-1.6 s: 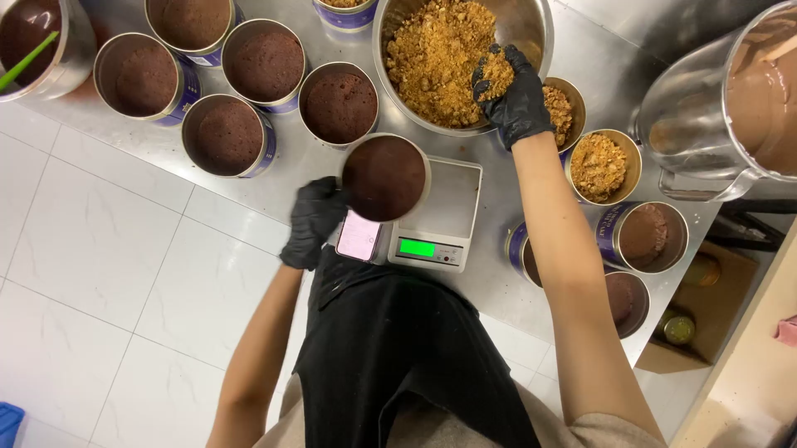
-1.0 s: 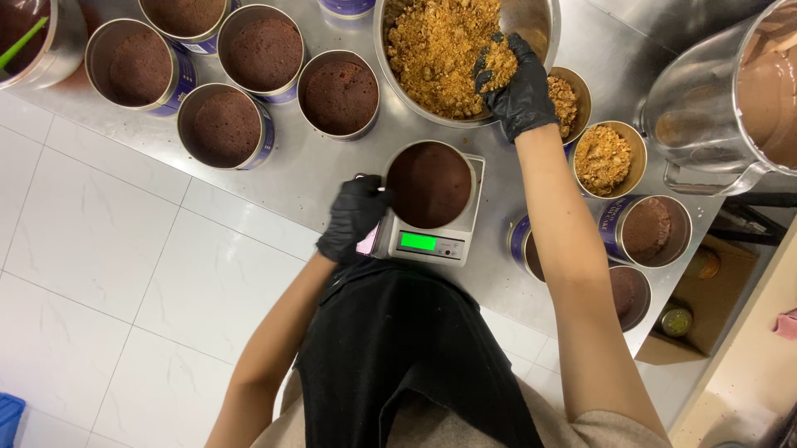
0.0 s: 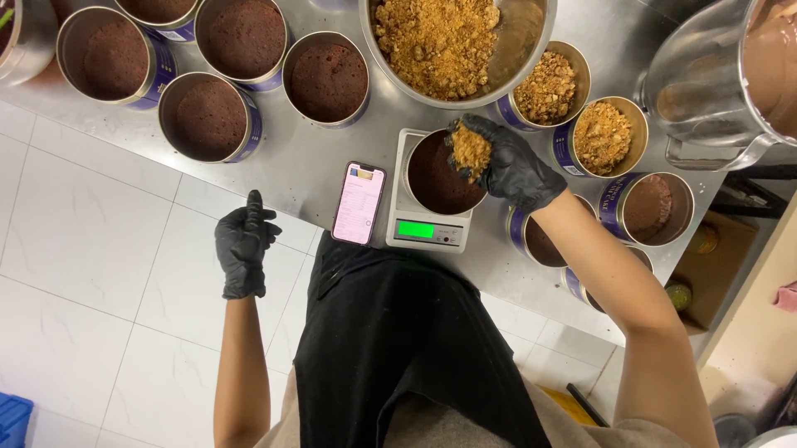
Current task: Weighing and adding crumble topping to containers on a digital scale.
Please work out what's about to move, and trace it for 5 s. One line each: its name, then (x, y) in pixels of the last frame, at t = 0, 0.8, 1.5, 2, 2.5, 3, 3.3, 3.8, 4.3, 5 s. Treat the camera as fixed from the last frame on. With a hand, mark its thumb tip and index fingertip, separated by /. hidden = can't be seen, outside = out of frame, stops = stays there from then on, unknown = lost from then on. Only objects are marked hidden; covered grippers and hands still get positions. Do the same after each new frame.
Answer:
left hand: (257, 195)/(273, 217) (256, 212)/(269, 218) (269, 208)/(280, 223) (264, 210)/(276, 223) (253, 214)/(266, 225) (252, 212)/(266, 220) (256, 212)/(267, 215) (258, 214)/(269, 222) (265, 207)/(275, 218) (269, 205)/(278, 215)
right hand: (471, 120)/(459, 127) (455, 179)/(441, 145) (462, 199)/(446, 192) (460, 208)/(438, 198) (446, 70)/(457, 27) (456, 49)/(452, 41) (445, 54)/(443, 52) (450, 51)/(445, 43) (461, 60)/(451, 42) (446, 169)/(434, 156)

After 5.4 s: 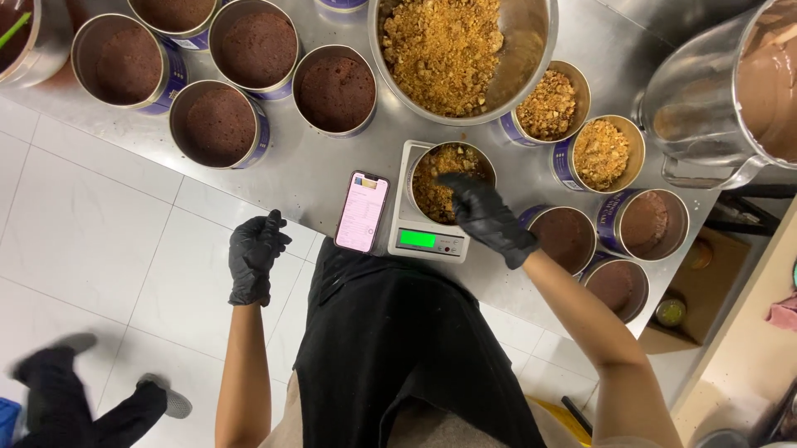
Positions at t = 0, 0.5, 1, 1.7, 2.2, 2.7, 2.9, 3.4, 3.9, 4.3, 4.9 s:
purple round tin with chocolate cake: (452, 183) (452, 183) (452, 183) (452, 183) (452, 183) (452, 183) (452, 183) (452, 183) (452, 183) (448, 186) (290, 184)
left hand: (277, 215)/(285, 224) (284, 214)/(291, 226) (283, 214)/(290, 225) (281, 216)/(287, 223) (283, 218)/(289, 227) (288, 214)/(295, 224) (284, 215)/(291, 224) (290, 209)/(297, 219) (354, 203)/(363, 205) (414, 189)/(410, 183) (267, 208)/(277, 214)
right hand: (462, 207)/(438, 182) (452, 207)/(440, 178) (446, 221)/(444, 212) (432, 207)/(431, 172) (442, 203)/(427, 178) (447, 212)/(432, 186) (452, 201)/(437, 184) (534, 167)/(524, 152) (582, 182)/(577, 162) (578, 180)/(573, 159) (528, 107)/(516, 89)

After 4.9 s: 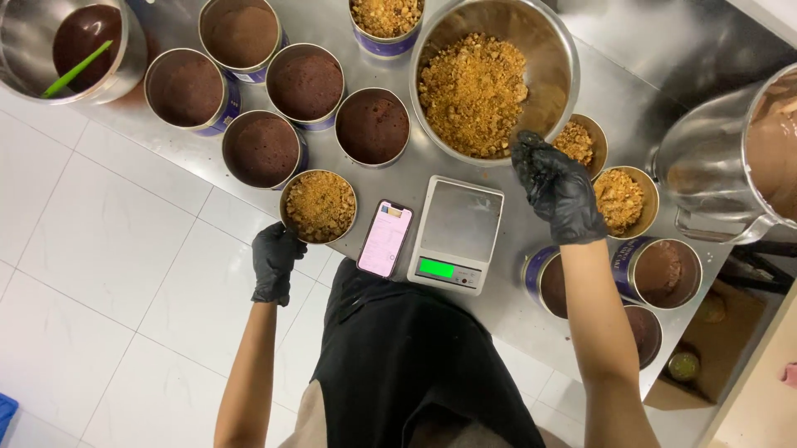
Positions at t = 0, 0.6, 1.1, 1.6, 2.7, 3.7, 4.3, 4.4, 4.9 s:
purple round tin with chocolate cake: (372, 127) (374, 134) (440, 217) (463, 221) stops
left hand: (293, 229)/(301, 235) (342, 145)/(341, 139) (395, 214)/(396, 206) (427, 224)/(424, 217) (316, 267)/(320, 277) (316, 257)/(320, 264) (323, 252)/(325, 260) stops
right hand: (544, 153)/(533, 136) (473, 124)/(490, 94) (453, 127)/(482, 89) (450, 126)/(481, 88) (449, 117)/(478, 80) (485, 85)/(485, 81) (468, 180)/(463, 170) (456, 210)/(445, 198) (463, 236)/(454, 211)

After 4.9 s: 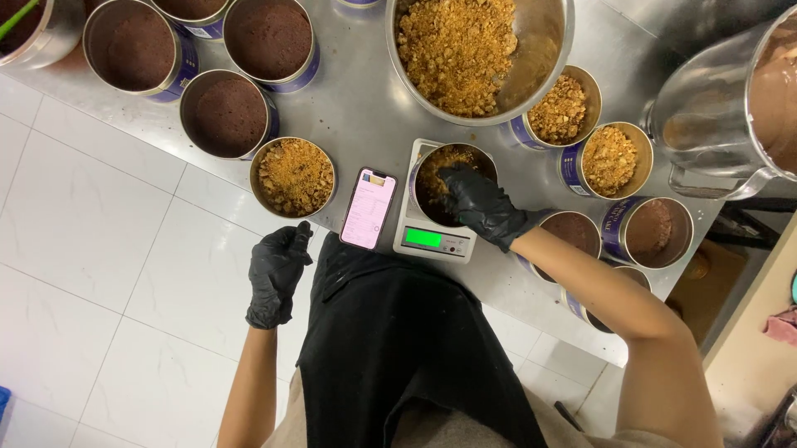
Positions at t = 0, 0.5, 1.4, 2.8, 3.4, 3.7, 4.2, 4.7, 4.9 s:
left hand: (307, 228)/(310, 236) (303, 228)/(306, 236) (278, 230)/(284, 233) (285, 221)/(290, 222) stops
right hand: (453, 203)/(443, 176) (460, 200)/(445, 189) (449, 98)/(452, 67) (467, 63)/(463, 59) (441, 201)/(431, 178) (452, 214)/(434, 193) (440, 210)/(428, 182) (470, 180)/(459, 160) (483, 175)/(474, 160)

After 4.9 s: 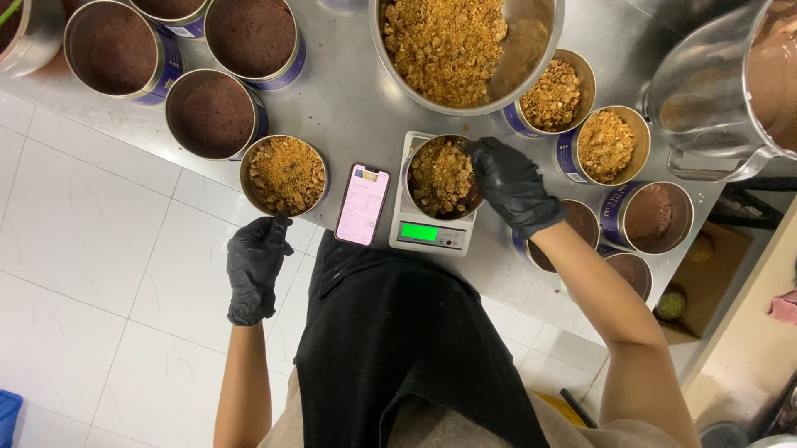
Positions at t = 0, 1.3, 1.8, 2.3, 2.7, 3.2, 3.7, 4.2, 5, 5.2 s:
left hand: (283, 220)/(289, 222) (282, 218)/(286, 220) (284, 217)/(288, 218) (280, 218)/(286, 221) (281, 218)/(287, 220) (266, 216)/(272, 214) stops
right hand: (475, 163)/(466, 148) (501, 155)/(493, 144) (428, 202)/(426, 182) (418, 199)/(414, 190) (430, 186)/(422, 175) (484, 167)/(483, 156) (472, 177)/(473, 170) (464, 185)/(458, 178) (487, 74)/(488, 58) (484, 91)/(482, 82)

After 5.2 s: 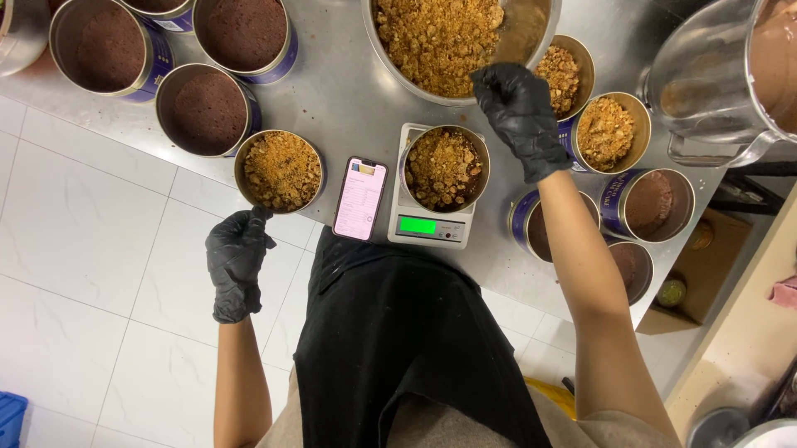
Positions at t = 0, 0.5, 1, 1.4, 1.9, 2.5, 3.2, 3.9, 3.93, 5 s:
purple round tin with chocolate cake: (447, 168) (447, 168) (447, 168) (447, 168) (447, 168) (447, 168) (442, 167) (445, 166) (445, 165) (342, 90)
left hand: (261, 218)/(267, 214) (264, 216)/(269, 215) (264, 216)/(270, 216) (264, 217)/(268, 214) (264, 215)/(270, 213) (289, 214)/(295, 211) (412, 174)/(404, 166) (411, 175)/(412, 168) (411, 176)/(414, 170) (313, 112)/(311, 109)
right hand: (480, 87)/(477, 78) (431, 185)/(418, 160) (435, 182)/(427, 153) (452, 112)/(454, 97) (486, 119)/(479, 105) (446, 190)/(437, 167) (459, 192)/(458, 188) (421, 191)/(423, 167) (420, 191)/(421, 168) (537, 124)/(535, 103)

